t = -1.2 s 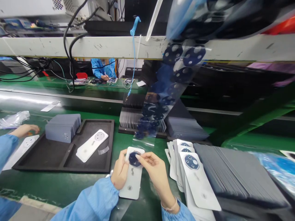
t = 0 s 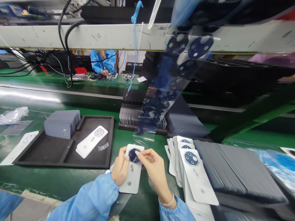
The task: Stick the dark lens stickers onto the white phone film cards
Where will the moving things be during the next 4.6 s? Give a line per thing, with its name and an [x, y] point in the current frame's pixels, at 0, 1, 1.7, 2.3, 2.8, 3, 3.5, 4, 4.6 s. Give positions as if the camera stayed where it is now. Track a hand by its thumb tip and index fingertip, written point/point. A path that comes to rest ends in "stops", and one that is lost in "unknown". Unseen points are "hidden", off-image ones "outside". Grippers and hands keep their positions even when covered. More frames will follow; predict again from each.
white phone film card: [131, 170] [133, 174] [132, 163] [202, 172] [199, 173] stops
white phone film card: [92, 142] [92, 142] [92, 142] [94, 139] [92, 135] [93, 139] [125, 167] [130, 171] [120, 158]
dark round lens sticker: [135, 155] [136, 158] [132, 153] [191, 154] stops
dark round lens sticker: hidden hidden hidden hidden hidden hidden hidden [139, 157] [132, 160]
clear strip of lens stickers: [164, 89] [164, 89] [164, 89] [164, 89] [158, 94] [165, 93] [162, 99] [163, 100] [171, 86]
left hand: [129, 154]/[131, 148] [138, 162]/[133, 152] [129, 151]/[130, 147] [103, 137]/[93, 133] [102, 132]/[88, 126] [93, 128]/[98, 131] [126, 156]/[130, 155] [129, 167]/[134, 158] [119, 144]/[127, 141]
right hand: [136, 153]/[140, 155] [140, 150]/[138, 150] [131, 170]/[142, 151] [166, 154]/[172, 142] [149, 133]/[160, 125] [152, 140]/[164, 127] [147, 157]/[151, 143] [141, 156]/[139, 148] [136, 162]/[132, 161]

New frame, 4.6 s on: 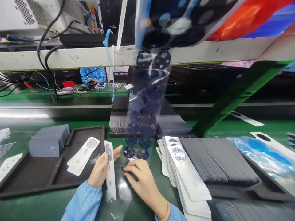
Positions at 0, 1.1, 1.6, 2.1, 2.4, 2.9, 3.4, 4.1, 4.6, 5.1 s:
white phone film card: [110, 169] [132, 180] [132, 181] [132, 182] [132, 182] [130, 183] [130, 183] [127, 182] [130, 181] [130, 180]
dark round lens sticker: [124, 169] [130, 164] stops
left hand: [109, 155]/[118, 150] [132, 172]/[129, 160] [133, 173]/[129, 160] [132, 174]/[129, 161] [131, 175]/[128, 161] [129, 167]/[128, 161] [131, 169]/[128, 162] [124, 162]/[126, 159] [128, 171]/[127, 161] [129, 171]/[127, 163]
right hand: [128, 171]/[123, 171] [131, 162]/[133, 164] [131, 162]/[134, 166] [131, 163]/[133, 166] [129, 164]/[132, 166] [129, 164]/[131, 166] [130, 163]/[136, 157] [128, 169]/[127, 155] [131, 170]/[127, 160] [128, 172]/[130, 161]

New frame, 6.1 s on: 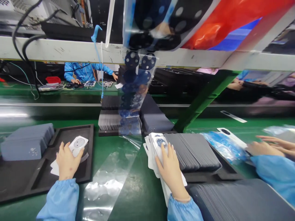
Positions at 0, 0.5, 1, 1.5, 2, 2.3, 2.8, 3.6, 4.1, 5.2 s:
white phone film card: [72, 152] [69, 150] [105, 168] [107, 172] [107, 171] [105, 166] [114, 173] [116, 174] [115, 178] [110, 168]
dark round lens sticker: hidden hidden [129, 157] [125, 160] [124, 157] [118, 175] [115, 160] [117, 159] [115, 161] [108, 155]
clear strip of lens stickers: [134, 95] [133, 97] [133, 104] [131, 101] [133, 102] [132, 102] [133, 98] stops
left hand: [82, 147]/[71, 142] [80, 145]/[62, 141] [106, 162]/[106, 151] [112, 162]/[112, 157] [109, 161]/[112, 155] [108, 155]/[108, 152] [111, 160]/[111, 156] [112, 164]/[113, 158] [110, 161]/[111, 162] [106, 157]/[106, 154]
right hand: [157, 154]/[161, 142] [132, 132]/[138, 120] [127, 159]/[126, 156] [125, 162]/[125, 151] [131, 160]/[124, 154] [125, 170]/[122, 171] [116, 157]/[119, 159] [118, 156]/[120, 159] [115, 160]/[119, 160] [108, 179]/[117, 152]

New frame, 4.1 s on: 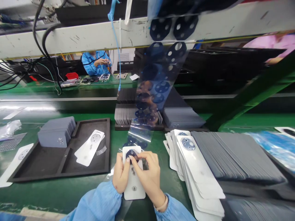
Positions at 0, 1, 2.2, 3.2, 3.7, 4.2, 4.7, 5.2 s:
white phone film card: [134, 174] [128, 163] [196, 160] stops
white phone film card: [91, 147] [91, 147] [88, 146] [98, 148] [123, 155] [121, 157] [119, 154] [133, 163]
dark round lens sticker: [132, 157] [126, 150] [187, 144] stops
dark round lens sticker: hidden hidden hidden hidden [136, 151] [137, 147] [149, 149] [140, 151]
left hand: [128, 157]/[129, 158] [124, 153]/[124, 149] [95, 142]/[86, 143] [95, 140]/[104, 137] [126, 147]/[132, 146] [121, 152]/[131, 144] [121, 147]/[122, 139] [134, 155]/[129, 154]
right hand: [134, 156]/[137, 157] [126, 174]/[135, 149] [134, 154]/[132, 143] [132, 158]/[132, 147] [137, 153]/[136, 142] [142, 154]/[136, 149] [152, 149]/[155, 149] [143, 153]/[147, 152]

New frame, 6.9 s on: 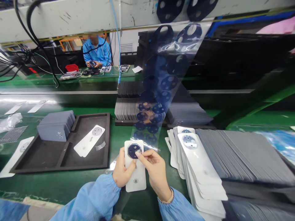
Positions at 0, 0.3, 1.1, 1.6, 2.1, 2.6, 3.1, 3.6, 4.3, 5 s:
white phone film card: [135, 166] [135, 166] [136, 170] [133, 171] [144, 153] [195, 156] stops
white phone film card: [89, 141] [89, 141] [89, 141] [89, 141] [89, 141] [89, 139] [87, 140] [95, 145] [117, 159] [120, 161]
dark round lens sticker: [135, 151] [135, 151] [136, 156] [132, 153] [139, 140] [185, 138] stops
left hand: [136, 158]/[133, 149] [135, 159]/[133, 149] [135, 160]/[133, 154] [128, 149]/[130, 149] [104, 139]/[108, 136] [95, 137]/[88, 130] [95, 137]/[83, 133] unknown
right hand: [137, 153]/[141, 157] [137, 153]/[141, 158] [136, 154]/[141, 147] [131, 158]/[134, 141] [148, 165]/[147, 145] [161, 152]/[166, 138] [145, 153]/[148, 133] [143, 153]/[145, 138] [140, 158]/[143, 140] [149, 155]/[142, 151]

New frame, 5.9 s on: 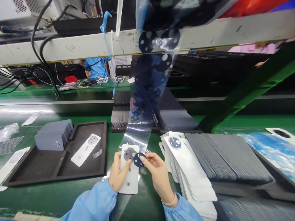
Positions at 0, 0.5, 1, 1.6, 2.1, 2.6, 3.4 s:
white phone film card: [128, 168] [139, 177] [140, 177] [140, 176] [140, 177] [138, 176] [137, 175]
right hand: [140, 157]/[143, 157] [138, 158]/[140, 160] [137, 158]/[139, 160] [138, 158]/[139, 161] [138, 158]/[141, 162] [139, 162]/[143, 166] [142, 162]/[147, 166]

